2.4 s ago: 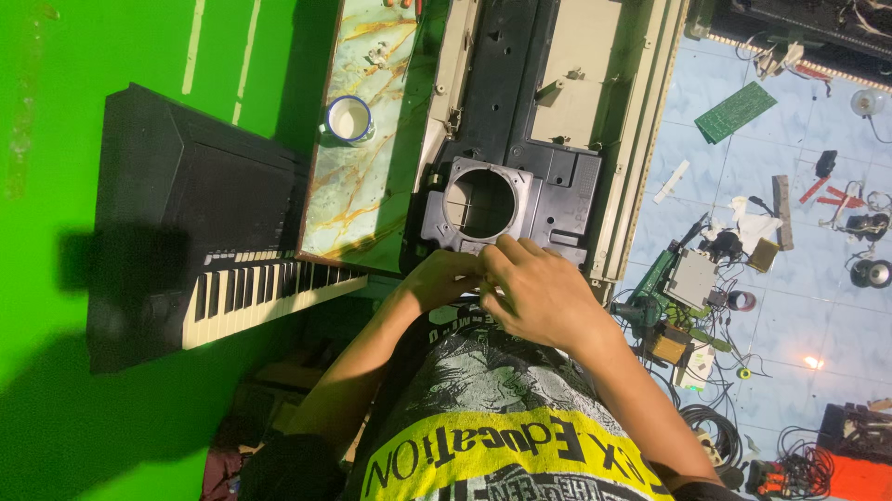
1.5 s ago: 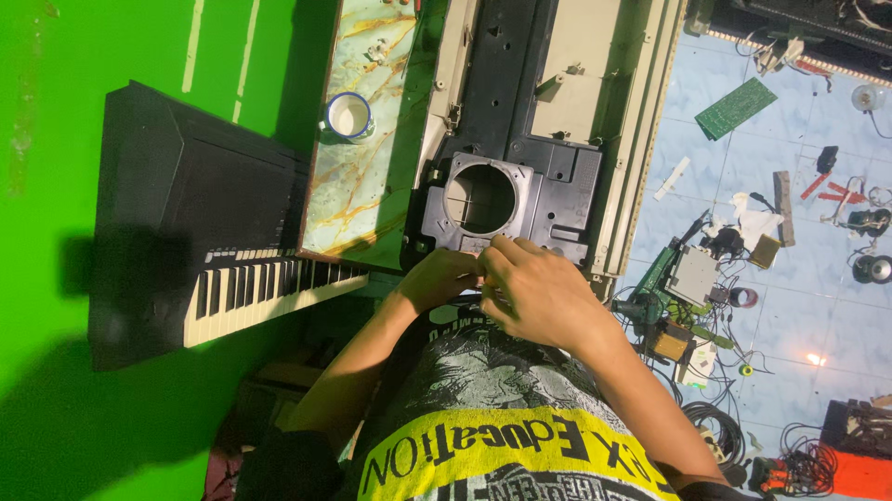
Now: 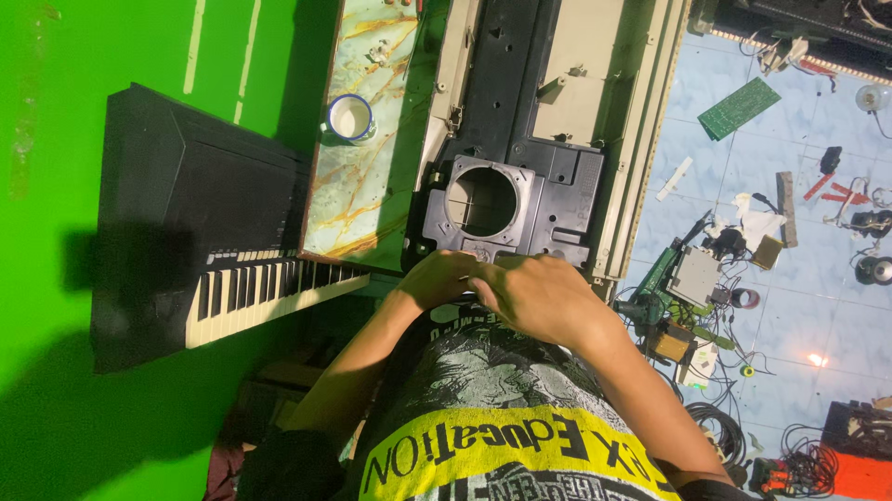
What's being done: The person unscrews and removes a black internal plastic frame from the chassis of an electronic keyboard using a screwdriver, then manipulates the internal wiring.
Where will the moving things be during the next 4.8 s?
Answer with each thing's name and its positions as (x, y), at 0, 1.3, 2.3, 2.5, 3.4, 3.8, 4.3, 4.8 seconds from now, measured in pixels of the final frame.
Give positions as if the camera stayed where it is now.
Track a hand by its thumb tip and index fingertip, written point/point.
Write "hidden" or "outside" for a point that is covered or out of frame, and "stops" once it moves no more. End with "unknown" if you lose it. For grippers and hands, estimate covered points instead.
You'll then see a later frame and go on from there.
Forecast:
right hand: (479, 289)/(486, 276) (482, 290)/(489, 269) (489, 290)/(498, 266) (479, 305)/(481, 274) (482, 306)/(486, 259) (483, 307)/(485, 253) (480, 303)/(485, 258) (482, 294)/(487, 264)

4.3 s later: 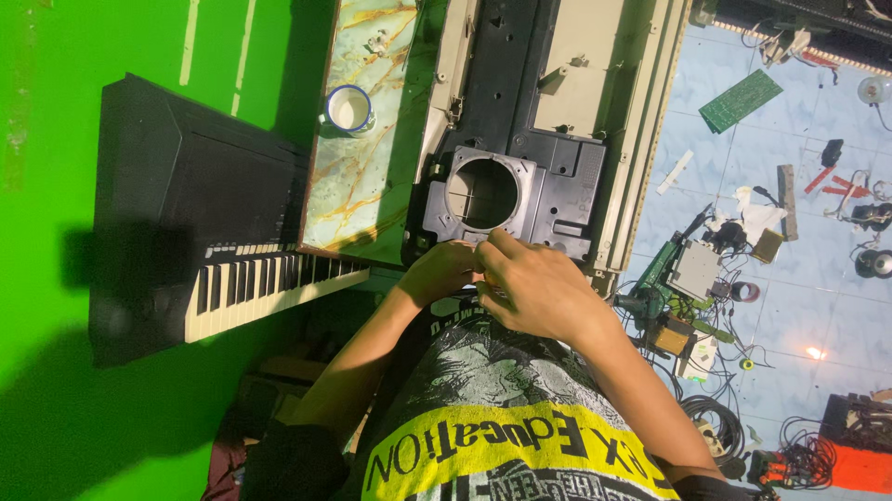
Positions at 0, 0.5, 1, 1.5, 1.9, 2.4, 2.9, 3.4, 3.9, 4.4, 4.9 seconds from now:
orange and black handled screwdriver: hidden hidden hidden hidden hidden hidden hidden (496, 258) (503, 213) (512, 149) (507, 142)
left hand: (484, 275)/(484, 269) (483, 279)/(482, 273) (482, 269)/(482, 267) (486, 278)/(484, 274) (485, 276)/(485, 270) (484, 275)/(481, 269) (483, 275)/(481, 269) (487, 272)/(490, 263) (499, 260)/(494, 245) (505, 238)/(500, 222) (512, 221)/(507, 205)
right hand: (482, 299)/(488, 253) (485, 290)/(490, 259) (474, 271)/(494, 259) (479, 298)/(492, 252) (479, 296)/(489, 250) (482, 290)/(492, 252) (482, 290)/(490, 251) (487, 280)/(499, 242) (494, 248)/(519, 211) (510, 245)/(520, 235) (507, 262)/(511, 260)

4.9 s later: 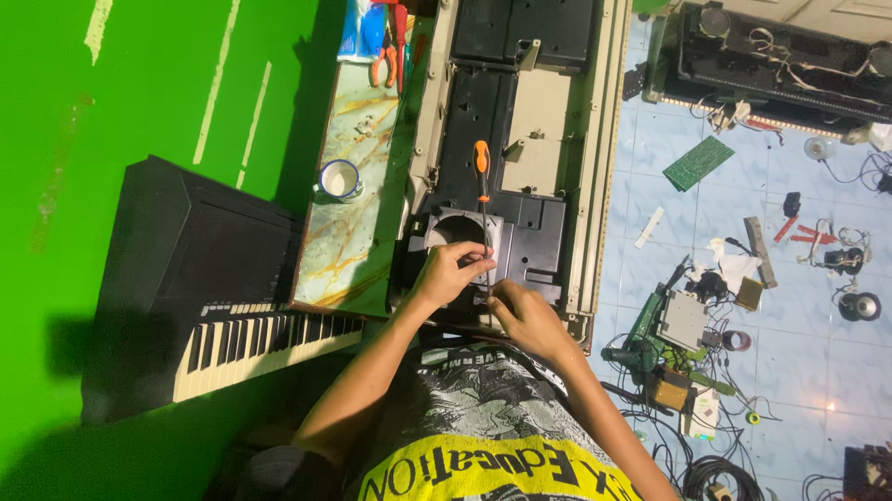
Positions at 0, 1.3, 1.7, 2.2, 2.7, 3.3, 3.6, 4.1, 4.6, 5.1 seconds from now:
orange and black handled screwdriver: (484, 198) (488, 197) (493, 193) (498, 190) (514, 185) (539, 164) stops
left hand: (494, 265)/(488, 251) (489, 268)/(482, 275) (490, 271)/(487, 273) (482, 264)/(481, 265) (484, 253)/(480, 250) (487, 238)/(488, 249) (491, 233)/(493, 245) (478, 234)/(477, 201) (574, 281)/(592, 245) (732, 369)/(766, 338)
right hand: (490, 300)/(494, 299) (485, 263)/(482, 269) (483, 255)/(481, 262) (486, 252)/(485, 262) (492, 253)/(489, 264) (488, 255)/(494, 242) (496, 247)/(499, 238) (518, 238)/(525, 228) (636, 301)/(645, 299) (786, 398)/(800, 400)

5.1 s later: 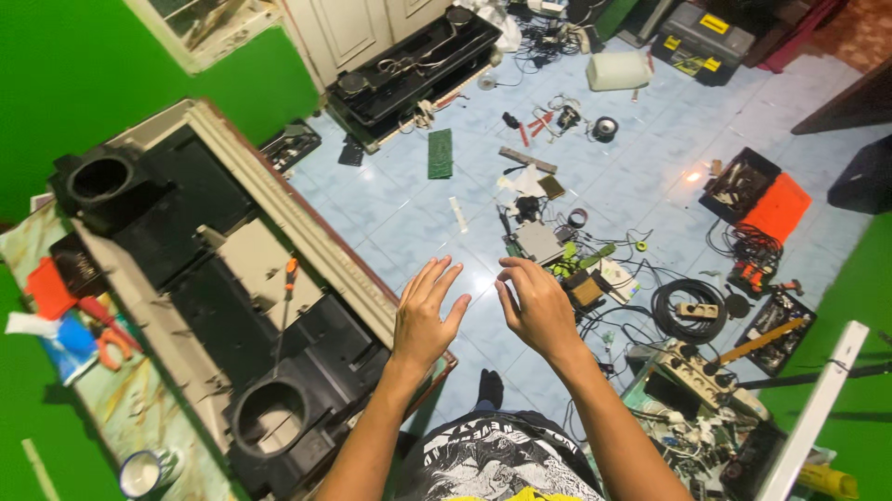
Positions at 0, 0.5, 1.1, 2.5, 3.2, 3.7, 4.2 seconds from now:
left hand: (467, 299)/(459, 266) (514, 262)/(506, 231) (513, 214)/(503, 185) (324, 95)/(301, 81) (226, 65)/(196, 55) (172, 80)/(139, 76) (96, 116)/(51, 110)
right hand: (498, 285)/(504, 279) (538, 245)/(543, 239) (537, 200)/(541, 194) (325, 65)/(322, 56) (220, 40)/(218, 34) (165, 56)/(161, 53) (67, 85)/(64, 83)

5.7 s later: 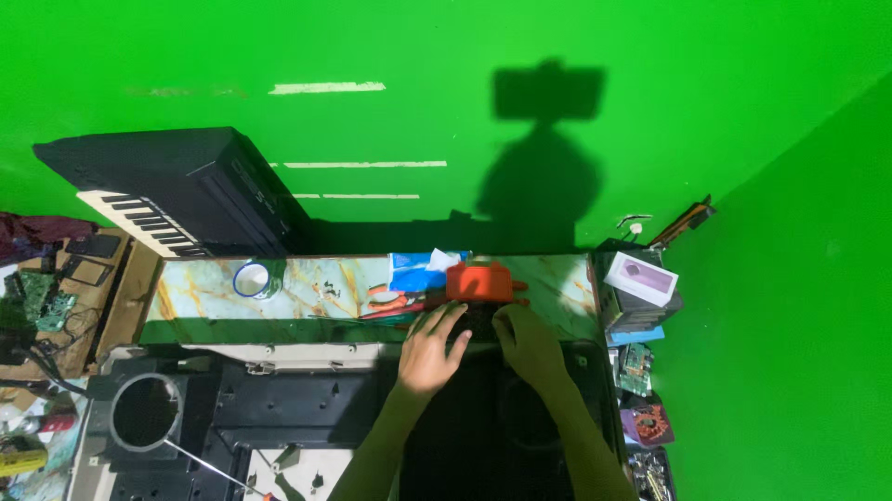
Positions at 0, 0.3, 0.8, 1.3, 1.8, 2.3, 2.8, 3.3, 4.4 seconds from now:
left hand: (468, 333)/(462, 304) (468, 328)/(462, 301) (472, 332)/(468, 308) (470, 332)/(467, 306) (457, 369)/(455, 335) (455, 473)/(451, 436) outside outside outside/(254, 500)
right hand: (497, 321)/(500, 314) (493, 317)/(495, 313) (489, 324)/(492, 318) (489, 329)/(492, 321) (485, 363)/(488, 346) (482, 463)/(486, 441) outside outside outside

